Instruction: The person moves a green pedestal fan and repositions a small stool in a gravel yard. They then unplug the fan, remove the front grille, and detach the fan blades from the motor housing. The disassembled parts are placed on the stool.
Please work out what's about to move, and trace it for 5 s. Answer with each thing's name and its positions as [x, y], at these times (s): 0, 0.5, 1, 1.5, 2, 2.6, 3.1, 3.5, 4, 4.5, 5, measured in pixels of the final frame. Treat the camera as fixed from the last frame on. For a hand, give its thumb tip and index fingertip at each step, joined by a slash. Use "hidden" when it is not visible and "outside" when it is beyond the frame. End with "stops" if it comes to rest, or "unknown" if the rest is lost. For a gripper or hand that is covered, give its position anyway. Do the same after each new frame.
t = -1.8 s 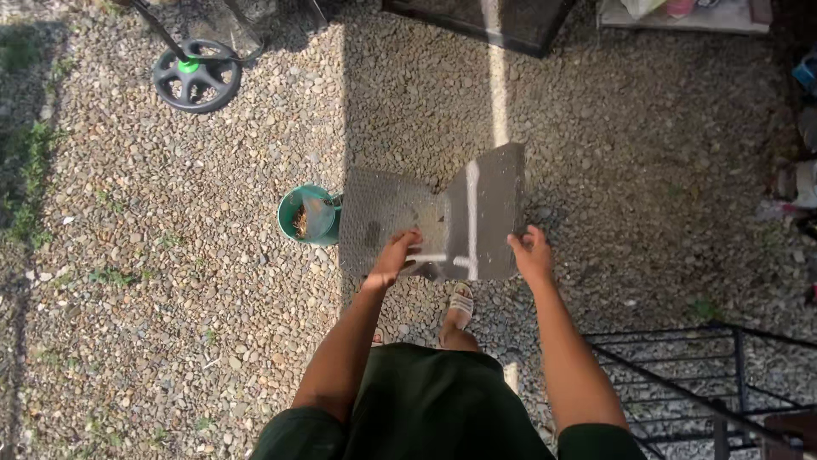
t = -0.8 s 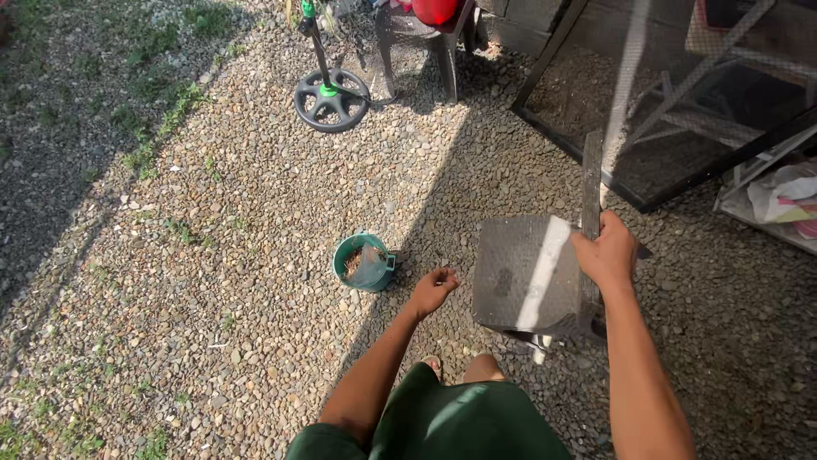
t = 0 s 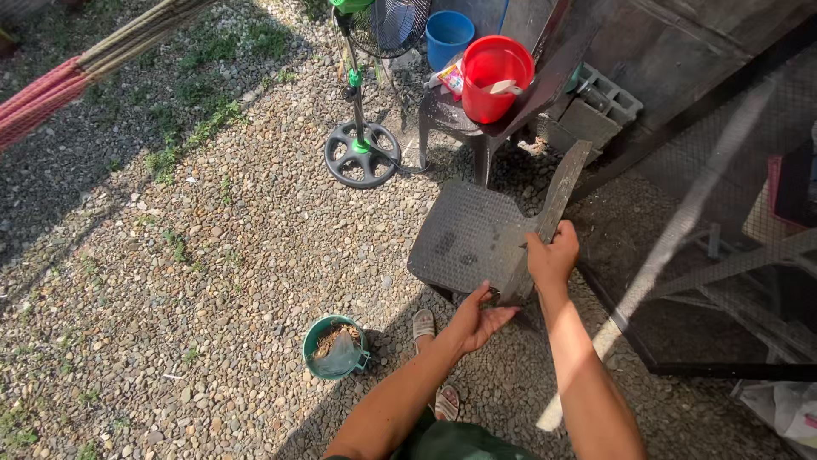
dark woven plastic chair: [495, 239] [461, 190] [451, 206] [470, 226] stops
green pedestal fan: [357, 83] [357, 83] [357, 83] [357, 83] outside outside outside outside outside outside outside
round wire front fan grille: [396, 15] [396, 15] [396, 15] [396, 15] outside outside outside outside outside outside outside
left hand: [490, 282]/[496, 292] [435, 216]/[435, 212] [382, 205]/[382, 203] [359, 79]/[341, 68] [338, 7]/outside [333, 11]/[327, 11] [334, 20]/[335, 19] [338, 29]/[338, 27] [345, 39]/[344, 37] [327, 9]/[327, 6] outside
right hand: [530, 225]/[544, 227] [495, 192]/[516, 189] [499, 185]/[526, 156] [453, 86]/[473, 57] outside [413, 9]/outside [394, 37]/[426, 27] [387, 35]/[420, 41] [384, 33]/[424, 41] outside outside

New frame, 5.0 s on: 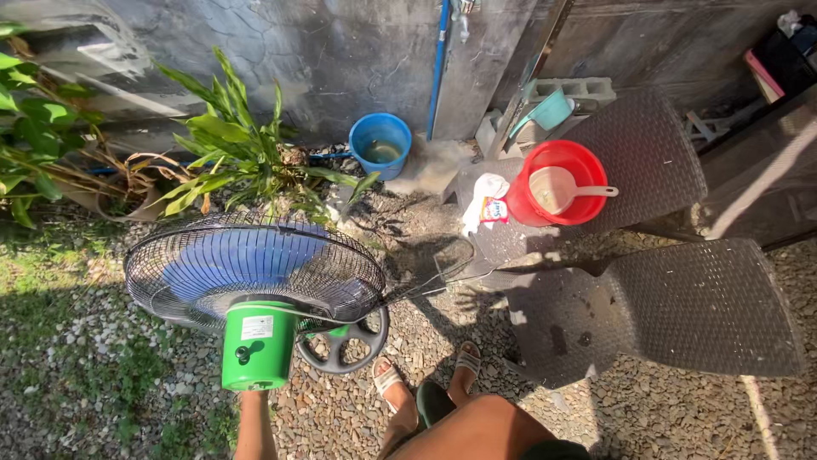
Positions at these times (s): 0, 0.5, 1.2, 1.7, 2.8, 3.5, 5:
green pedestal fan: [266, 319] [184, 350] [193, 362] [197, 357] [202, 345] [183, 333] [183, 333]
round wire front fan grille: [255, 262] [179, 288] [179, 307] [180, 305] [186, 284] [169, 276] [169, 276]
gray fan power cord: [408, 291] [408, 291] [408, 291] [408, 291] [225, 339] [448, 294] [454, 282]
left hand: [261, 330]/[265, 319] [223, 352]/[231, 335] [229, 366]/[230, 355] [229, 373]/[211, 366] [241, 373]/[226, 372] [359, 313]/[349, 308] [430, 366]/[431, 373]
right hand: [252, 459]/[220, 420] [302, 312]/[288, 263] [319, 327]/[332, 279] [399, 337]/[401, 295] [266, 325]/[277, 330] [573, 257]/[562, 266] [462, 239]/[449, 223]

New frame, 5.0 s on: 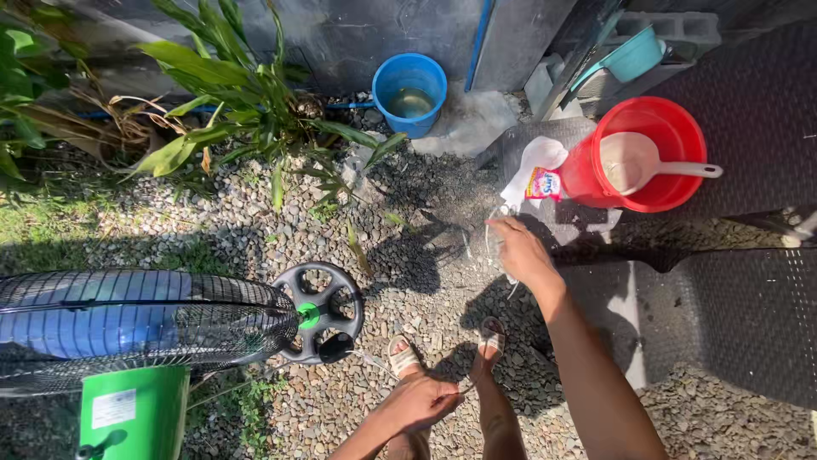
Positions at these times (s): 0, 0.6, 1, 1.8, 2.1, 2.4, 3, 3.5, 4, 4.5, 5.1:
green pedestal fan: [147, 377] [147, 377] [147, 377] [147, 377] [147, 377] [147, 377] [155, 350] [122, 369] [145, 365] [202, 342] [262, 323]
round wire front fan grille: [134, 307] [134, 307] [134, 307] [134, 307] [134, 307] [134, 307] [134, 307] [119, 291] [180, 289] [285, 300] [341, 278]
gray fan power cord: [492, 307] [388, 236] [455, 364] [126, 272] [42, 300] [165, 292] [294, 267] [332, 239] stops
left hand: [454, 397]/[455, 402] [206, 405]/[237, 406] [515, 451]/[492, 390] outside outside outside [158, 373]/[129, 342] [193, 380]/[93, 380] [184, 391]/[144, 362] [197, 354]/[165, 302] [238, 345]/[202, 310]
right hand: [505, 244]/[491, 222] [569, 299]/[566, 322] outside [261, 455]/[277, 454] [324, 371]/[331, 383] [280, 357]/[271, 364] [253, 371]/[251, 350] [200, 297]/[194, 226] [248, 340]/[284, 297] [302, 427]/[345, 397] [395, 266]/[367, 263]

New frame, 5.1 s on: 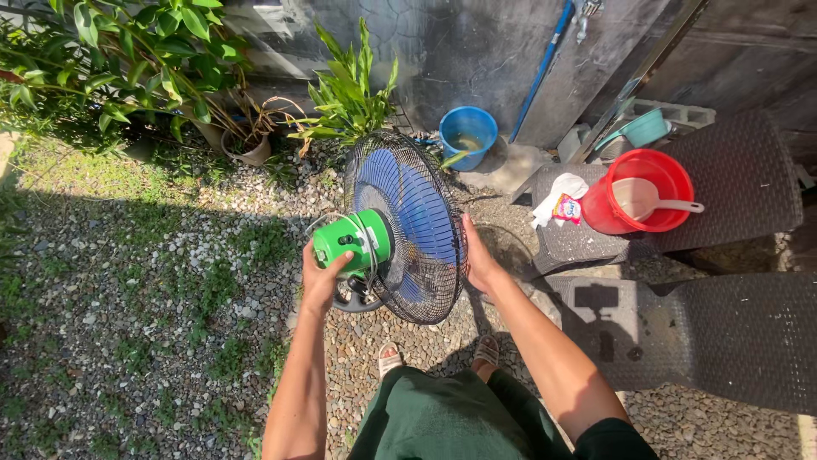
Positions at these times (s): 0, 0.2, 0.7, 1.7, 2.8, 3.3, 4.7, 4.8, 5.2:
green pedestal fan: [370, 240] [396, 239] [454, 218] [485, 239] [479, 230] [490, 233] [492, 246] [492, 245] [483, 246]
round wire front fan grille: [421, 226] [450, 229] [528, 230] [535, 268] [512, 265] [527, 271] [538, 280] [539, 279] [531, 277]
left hand: [348, 256]/[320, 235] [372, 251]/[340, 228] [423, 224]/[392, 197] [452, 223]/[409, 218] [383, 292]/[406, 278] [403, 292]/[415, 284] [402, 321]/[418, 330] stops
right hand: [466, 214]/[439, 220] [494, 218]/[462, 224] [548, 263]/[547, 236] [547, 225]/[541, 206] [590, 191]/[575, 185] [609, 197]/[588, 187] [614, 196]/[607, 198] [615, 193]/[607, 197] [589, 179]/[573, 184]

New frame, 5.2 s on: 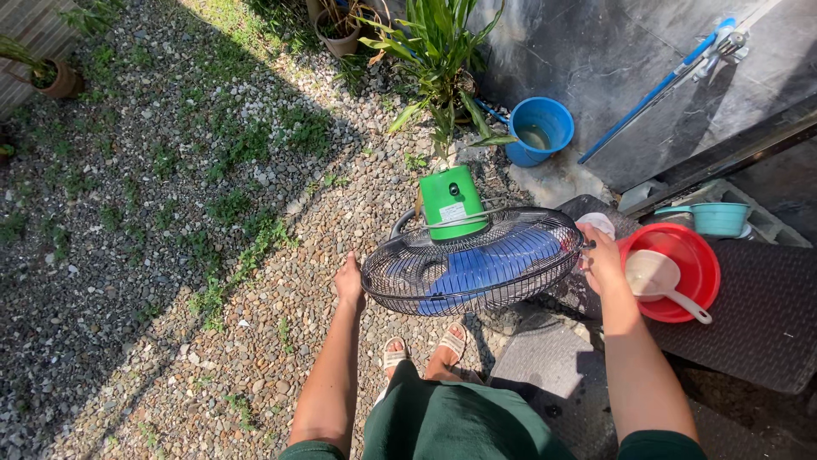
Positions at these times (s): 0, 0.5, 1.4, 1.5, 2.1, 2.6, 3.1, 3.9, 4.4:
green pedestal fan: [457, 227] [462, 230] [461, 201] [461, 200] [458, 195] [461, 204] [460, 220] [473, 225] [467, 206]
round wire front fan grille: [475, 275] [476, 284] [466, 256] [468, 256] [461, 247] [458, 265] [457, 289] [473, 300] [490, 315]
left hand: [350, 250]/[361, 269] [342, 257]/[350, 277] [322, 232]/[337, 232] [320, 227]/[339, 226] [314, 220]/[332, 222] [311, 215]/[329, 221] [313, 238]/[330, 244] [324, 249]/[337, 260] [345, 265]/[359, 271]
right hand: [588, 223]/[573, 220] [556, 221]/[540, 221] [549, 231]/[538, 225] [557, 227]/[542, 223] [547, 226]/[534, 222] [548, 241]/[538, 239] [541, 250]/[539, 250] [535, 251]/[525, 252] [552, 248]/[531, 254]

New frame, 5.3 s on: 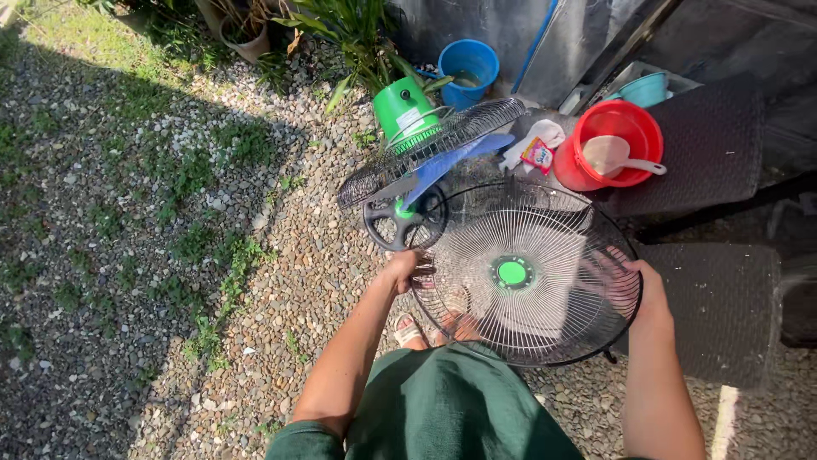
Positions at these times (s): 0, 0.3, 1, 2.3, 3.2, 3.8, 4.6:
green pedestal fan: [419, 143] [419, 143] [419, 143] [419, 143] [419, 143] [419, 143] [402, 128]
round wire front fan grille: [512, 272] [561, 276] [608, 232] [607, 150] [614, 136] stops
left hand: [422, 251]/[432, 254] [458, 242]/[465, 245] [483, 212]/[492, 206] [539, 207]/[532, 195] [506, 217]/[505, 214] [398, 222]/[380, 222] [403, 121]/[387, 107]
right hand: [626, 264]/[610, 251] [701, 292]/[694, 272] [719, 279]/[711, 262] [605, 237]/[623, 241] [602, 228]/[608, 221] [492, 194]/[485, 188] [420, 183]/[425, 180]

